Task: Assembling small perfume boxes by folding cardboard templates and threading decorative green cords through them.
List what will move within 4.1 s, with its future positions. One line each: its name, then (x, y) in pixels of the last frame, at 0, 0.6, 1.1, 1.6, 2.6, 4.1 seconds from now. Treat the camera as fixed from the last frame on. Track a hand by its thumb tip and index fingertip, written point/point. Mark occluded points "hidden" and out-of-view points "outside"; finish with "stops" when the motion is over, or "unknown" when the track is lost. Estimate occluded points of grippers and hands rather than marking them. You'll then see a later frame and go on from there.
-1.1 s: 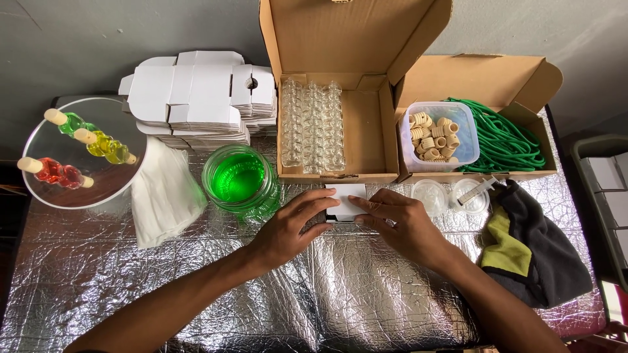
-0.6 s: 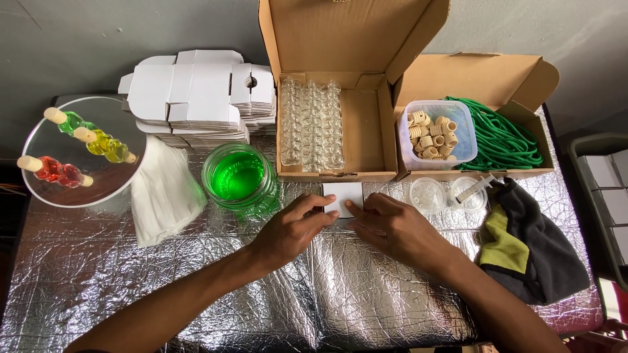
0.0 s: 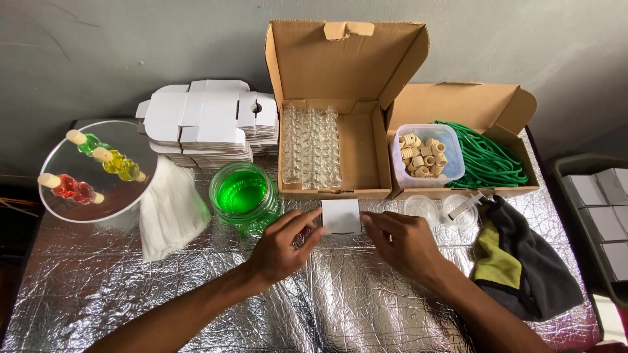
small white cardboard box: (341, 217) (338, 216) (346, 215) (348, 242) outside outside
left hand: (322, 232)/(323, 218) (328, 231)/(323, 233) (325, 233)/(321, 221) (336, 247)/(320, 258) (333, 249)/(337, 250) (335, 249)/(336, 252)
right hand: (365, 224)/(360, 222) (342, 228)/(358, 250) (351, 237)/(363, 217) (345, 277)/(341, 213) outside outside

